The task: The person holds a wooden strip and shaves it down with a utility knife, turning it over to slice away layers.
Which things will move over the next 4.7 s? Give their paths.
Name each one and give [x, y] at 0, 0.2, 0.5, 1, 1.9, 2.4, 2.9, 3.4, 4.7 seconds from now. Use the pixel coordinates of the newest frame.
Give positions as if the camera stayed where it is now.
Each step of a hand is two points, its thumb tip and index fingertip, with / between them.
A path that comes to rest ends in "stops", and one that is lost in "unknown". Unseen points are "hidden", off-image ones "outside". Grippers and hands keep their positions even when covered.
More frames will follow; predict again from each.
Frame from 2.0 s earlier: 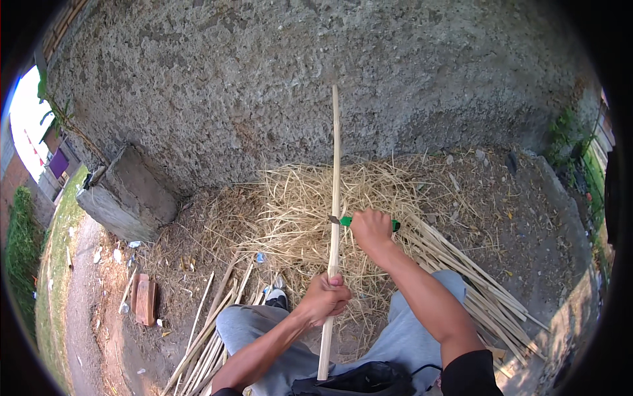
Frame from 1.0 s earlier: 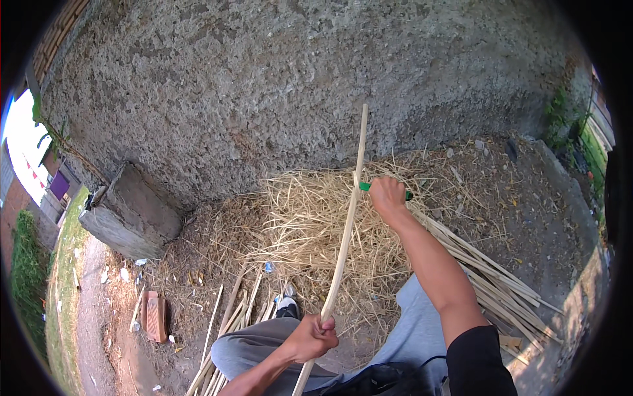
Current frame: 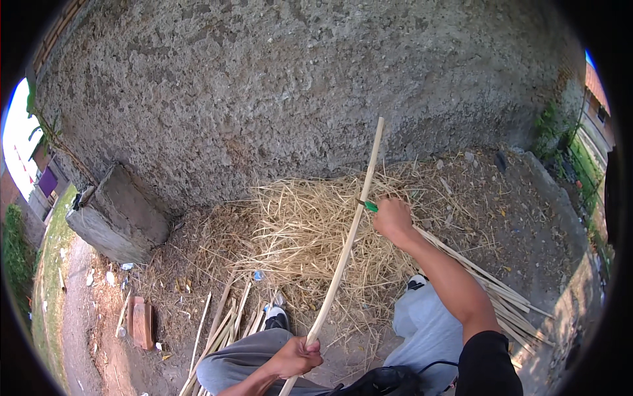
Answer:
long thin bamboo strip: [342, 262] [345, 256] [346, 271] [357, 268] [335, 249] [340, 257] [353, 268] [346, 250] [353, 264]
green utility knife: [382, 211] [383, 221] [384, 217] [400, 206] [365, 257] [373, 222] [395, 200] [375, 236] [381, 244]
left hand: [324, 360]/[308, 353] [326, 364]/[311, 357] [333, 382]/[320, 364] [326, 378]/[315, 364] [342, 349]/[319, 342] [340, 367]/[320, 355] [328, 381]/[314, 369] [328, 354]/[326, 350] [333, 324]/[328, 300]
right hand: [382, 213]/[382, 213] [383, 220]/[383, 222] [386, 216]/[386, 218] [393, 208]/[394, 208] [362, 256]/[363, 258] [373, 219]/[374, 223] [395, 200]/[397, 201] [377, 236]/[376, 237] [357, 246]/[360, 235]

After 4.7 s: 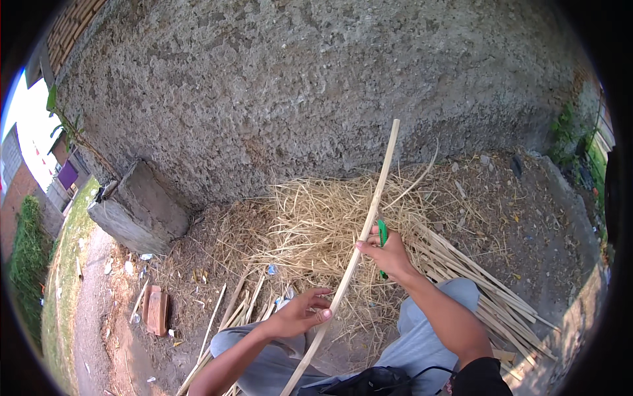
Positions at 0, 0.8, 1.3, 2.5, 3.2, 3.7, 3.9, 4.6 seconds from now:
long thin bamboo strip: [354, 261] [324, 270] [338, 274] [325, 284] [324, 275] [334, 273] [340, 273] [330, 274]
green utility knife: [383, 244] [375, 253] [376, 241] [365, 241] [369, 248] [380, 240] [384, 243] [397, 225]
left hand: [330, 315]/[329, 294] [323, 282]/[330, 291] [334, 287]/[339, 297] [324, 296]/[325, 308] [316, 297]/[316, 311] [324, 298]/[324, 312] [327, 300]/[326, 316] [315, 307]/[316, 320]
right hand: [360, 244]/[364, 234] [365, 256]/[366, 254] [368, 245]/[378, 240] [362, 241]/[364, 244] [369, 252]/[368, 250] [375, 243]/[380, 243] [380, 243]/[384, 244] [379, 233]/[385, 234]

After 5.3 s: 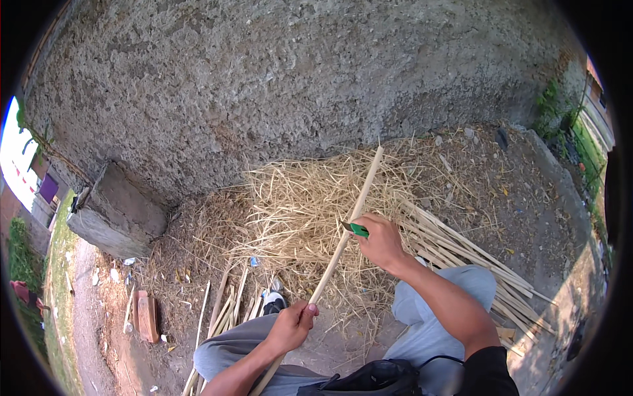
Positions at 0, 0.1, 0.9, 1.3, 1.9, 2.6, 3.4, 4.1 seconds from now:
long thin bamboo strip: [328, 272] [329, 274] [331, 279] [331, 275] [325, 271] [327, 265] [329, 262] [340, 265]
green utility knife: [367, 234] [364, 236] [365, 232] [376, 213] [360, 243] [371, 215] [372, 224] [373, 223]
left hand: [313, 306]/[314, 315] [314, 308]/[314, 316] [317, 308]/[317, 320] [315, 305]/[320, 318] [319, 305]/[323, 304] [318, 309]/[319, 304] [316, 310]/[316, 300] [329, 319]/[319, 302]
right hand: [357, 233]/[355, 227] [361, 235]/[355, 228] [361, 236]/[360, 229] [361, 223]/[365, 216] [343, 248]/[345, 243] [357, 219]/[361, 222] [355, 229]/[353, 227] [355, 226]/[356, 230]

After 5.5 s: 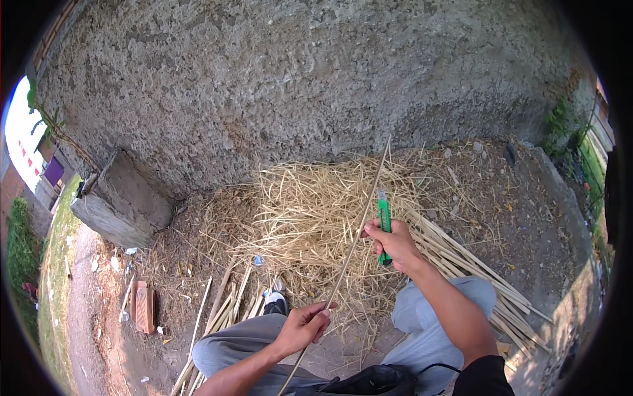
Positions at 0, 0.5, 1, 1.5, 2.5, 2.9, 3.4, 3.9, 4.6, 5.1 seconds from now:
long thin bamboo strip: [344, 268] [343, 266] [344, 271] [351, 273] [349, 266] [345, 268] [329, 273] [318, 277] [324, 288] [329, 287]
green utility knife: [385, 226] [378, 232] [375, 232] [392, 213] [382, 227] [371, 228] [362, 222] [359, 243] stops
left hand: [326, 312]/[335, 307] [324, 311]/[334, 308] [325, 314]/[334, 312] [329, 313]/[339, 314] [331, 265]/[346, 277] [335, 265]/[354, 287] [324, 274]/[332, 291] [313, 277]/[315, 298] [334, 287]/[321, 311] [334, 281]/[337, 301]
right hand: [367, 228]/[365, 228] [361, 230]/[365, 224] [367, 229]/[366, 225] [379, 220]/[379, 221] [365, 226]/[361, 227] [355, 229]/[352, 228] [351, 229]/[348, 228] [352, 242]/[357, 247] [344, 247]/[349, 254] [345, 252]/[345, 246]

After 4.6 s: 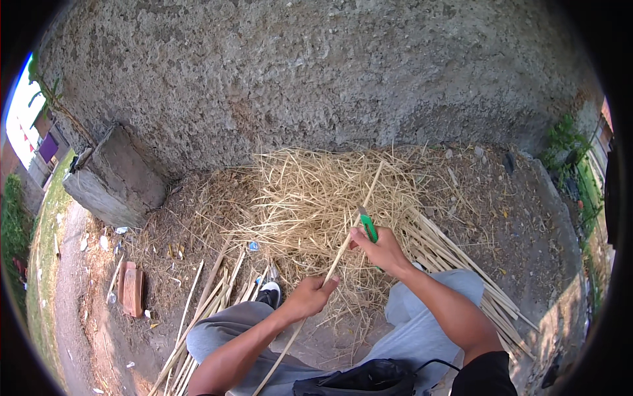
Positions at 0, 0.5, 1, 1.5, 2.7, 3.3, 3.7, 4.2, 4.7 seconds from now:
green utility knife: [371, 232] [368, 235] [363, 244] [360, 250] [361, 254] [361, 254] [359, 257] [369, 252] [369, 237]
left hand: [338, 277]/[323, 301] [339, 270]/[341, 291] [324, 263]/[330, 281] [320, 264]/[330, 278] [342, 279]/[336, 287] [351, 287]/[336, 296] [351, 280]/[332, 292] [338, 283]/[331, 283] [334, 281]/[327, 281]
right hand: [351, 236]/[355, 243] [351, 241]/[351, 235] [359, 249]/[365, 248] [358, 251]/[364, 250] [357, 255]/[363, 257] [356, 256]/[364, 259] [354, 258]/[362, 262] [365, 251]/[369, 255] [366, 232]/[369, 238]

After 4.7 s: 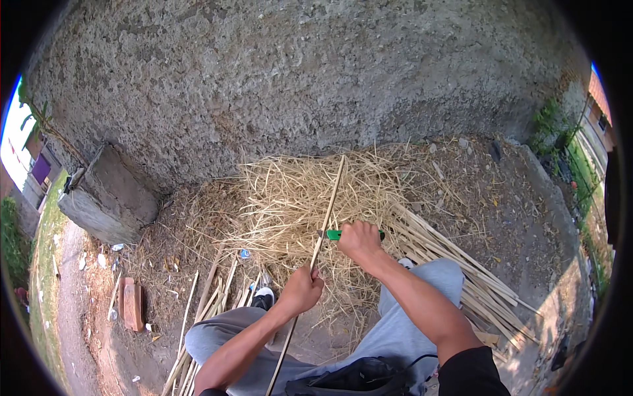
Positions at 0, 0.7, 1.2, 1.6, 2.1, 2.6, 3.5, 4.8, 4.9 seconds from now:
long thin bamboo strip: [311, 273] [308, 290] [299, 286] [300, 275] [303, 275] [303, 278] [309, 287] [299, 281] [304, 282]
green utility knife: [350, 236] [372, 214] [369, 211] [360, 221] [360, 222] [342, 245] [354, 232] [349, 248] [348, 247]
left hand: [317, 280]/[311, 282] [308, 317]/[302, 317] [301, 307]/[292, 307] [314, 292]/[301, 289] [317, 290]/[302, 287] [320, 282]/[310, 286] [310, 294]/[302, 288] [307, 294]/[296, 296] [315, 292]/[303, 299]
right hand: [347, 231]/[350, 237] [369, 212]/[369, 216] [366, 216]/[371, 215] [356, 225]/[360, 227] [354, 224]/[359, 225] [339, 247]/[346, 245] [349, 232]/[350, 234] [344, 251]/[348, 252] [343, 249]/[347, 250]

